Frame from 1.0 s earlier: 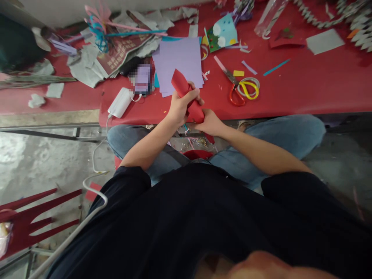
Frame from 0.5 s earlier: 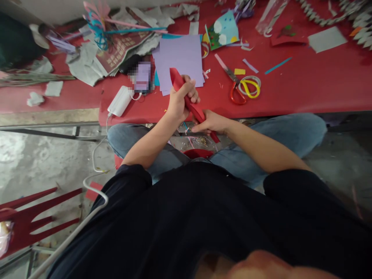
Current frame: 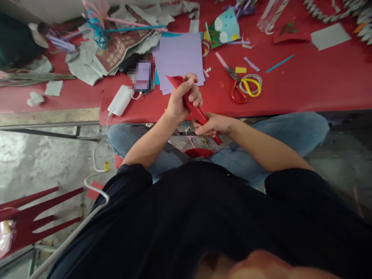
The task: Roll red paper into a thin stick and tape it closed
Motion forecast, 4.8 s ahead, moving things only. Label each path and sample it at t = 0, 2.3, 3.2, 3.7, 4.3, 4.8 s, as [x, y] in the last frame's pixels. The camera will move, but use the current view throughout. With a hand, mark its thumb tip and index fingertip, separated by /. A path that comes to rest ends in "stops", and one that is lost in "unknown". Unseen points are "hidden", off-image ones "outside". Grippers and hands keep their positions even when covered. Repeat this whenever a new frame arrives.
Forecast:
red paper sheet: [195, 110] [232, 79] [209, 94] [208, 89] stops
left hand: [193, 74]/[193, 84] [193, 112]/[197, 113] [189, 116]/[194, 114] [191, 126]/[192, 111] [192, 127]/[194, 108] [193, 129]/[194, 105]
right hand: [192, 133]/[200, 126] [268, 58]/[269, 62] [215, 92]/[213, 91] [214, 85]/[212, 98] [212, 90]/[207, 94] [212, 89]/[208, 93]

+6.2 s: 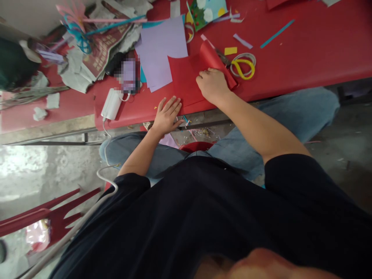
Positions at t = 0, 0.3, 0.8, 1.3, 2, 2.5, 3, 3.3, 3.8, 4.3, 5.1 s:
red paper sheet: [194, 79] [193, 78] [193, 77] [190, 75] [184, 86] [184, 83] [183, 76] [184, 79] [185, 85] [184, 81] [183, 81]
left hand: [184, 121]/[184, 103] [187, 123]/[185, 98] [189, 124]/[187, 93] [194, 119]/[186, 93] [193, 115]/[186, 89] [191, 115]/[186, 89] [193, 108]/[185, 81] [196, 110]/[185, 86] [198, 117]/[187, 92] [197, 111]/[187, 86] [198, 109]/[185, 86]
right hand: [200, 80]/[196, 83] [199, 80]/[195, 84] [197, 81]/[195, 80] [191, 84]/[188, 77] [188, 114]/[185, 94] [185, 114]/[184, 88] [182, 103]/[185, 80] [185, 107]/[185, 85] [187, 113]/[185, 92] [186, 108]/[184, 85] [184, 108]/[185, 85]

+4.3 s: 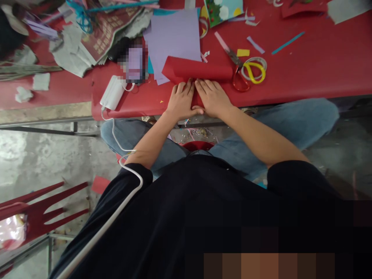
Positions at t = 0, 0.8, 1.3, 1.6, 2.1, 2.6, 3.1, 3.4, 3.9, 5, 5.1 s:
red paper sheet: [195, 76] [194, 77] [194, 70] [195, 71] [194, 73] [196, 82] [197, 83] [196, 80] [196, 72] [198, 85] [197, 85]
left hand: [206, 108]/[197, 82] [207, 107]/[194, 82] [206, 104]/[196, 78] [205, 101]/[197, 77] [206, 103]/[197, 79] [207, 116]/[196, 92] [208, 114]/[196, 89] [207, 112]/[194, 86] [209, 107]/[197, 82] [207, 117]/[199, 92] [207, 117]/[200, 92]
right hand: [194, 105]/[194, 81] [191, 105]/[194, 81] [190, 103]/[193, 77] [190, 101]/[194, 75] [191, 103]/[193, 80] [195, 113]/[196, 91] [193, 112]/[195, 90] [195, 109]/[196, 87] [194, 104]/[195, 80] [201, 106]/[197, 94] [201, 107]/[197, 93]

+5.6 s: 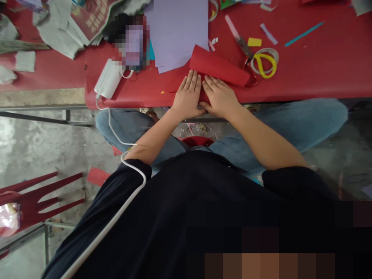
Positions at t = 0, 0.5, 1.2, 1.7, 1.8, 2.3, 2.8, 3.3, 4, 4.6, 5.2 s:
red paper sheet: [206, 71] [209, 69] [198, 76] [198, 70] [196, 69] [196, 66] [191, 80] [190, 73] [190, 66] stops
left hand: [205, 109]/[204, 76] [205, 108]/[203, 77] [197, 112]/[193, 84] [197, 107]/[192, 76] [198, 106]/[193, 74] [199, 104]/[194, 73] [192, 113]/[187, 88] [192, 109]/[186, 80] [191, 108]/[186, 78] [191, 108]/[189, 75] [182, 86]/[185, 82]
right hand: [200, 105]/[201, 79] [198, 105]/[202, 76] [190, 107]/[193, 84] [191, 100]/[194, 75] [193, 98]/[194, 74] [192, 98]/[191, 68] [188, 112]/[190, 85] [187, 105]/[186, 77] [187, 101]/[186, 71] [186, 100]/[186, 73] [187, 100]/[186, 76]

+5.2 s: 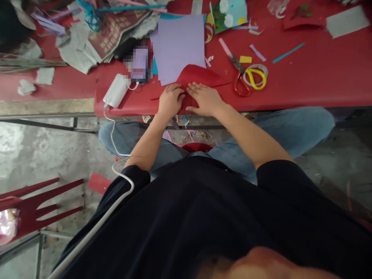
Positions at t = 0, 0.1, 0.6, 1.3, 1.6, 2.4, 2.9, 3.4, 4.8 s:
red paper sheet: [191, 80] [192, 77] [193, 76] [192, 88] [191, 86] [188, 92] [186, 88] [188, 84] [189, 96]
left hand: [182, 96]/[185, 92] [183, 93]/[184, 91] [184, 88]/[185, 88] [186, 103]/[189, 100] [193, 109]/[190, 92] [196, 106]/[190, 80] [192, 94]/[191, 67] [186, 86]/[188, 83] [190, 98]/[194, 76]
right hand: [187, 109]/[186, 87] [186, 108]/[186, 86] [186, 107]/[185, 85] [185, 118]/[184, 93] [184, 117]/[184, 88] [184, 97]/[180, 76] [183, 83]/[180, 65] [183, 72]/[181, 55] [190, 96]/[192, 78]

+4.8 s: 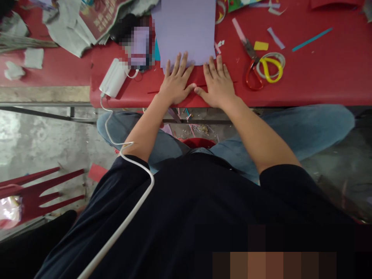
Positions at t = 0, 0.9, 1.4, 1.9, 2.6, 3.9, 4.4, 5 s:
red paper sheet: [195, 88] [195, 78] [199, 76] [208, 64] [232, 87] [210, 81] [204, 70] [209, 71]
thin white tape roll: [271, 66] [271, 66] [271, 66] [271, 66] [271, 66] [271, 66] [275, 53] [240, 76]
scissors with red and yellow handles: [257, 64] [257, 64] [257, 64] [257, 64] [257, 64] [257, 64] [260, 60] [271, 45]
left hand: [196, 90]/[202, 64] [191, 75]/[199, 56] [196, 79]/[200, 77] [203, 75]/[204, 76] [220, 102]/[223, 100] [209, 89]/[203, 91] [199, 82]/[196, 84] [203, 85]/[198, 89]
right hand: [196, 87]/[199, 67] [196, 70]/[195, 52] [200, 61]/[197, 41] [224, 82]/[222, 67] [235, 84]/[227, 91] [267, 52]/[265, 56] [279, 40]/[287, 42] [259, 51]/[265, 63]

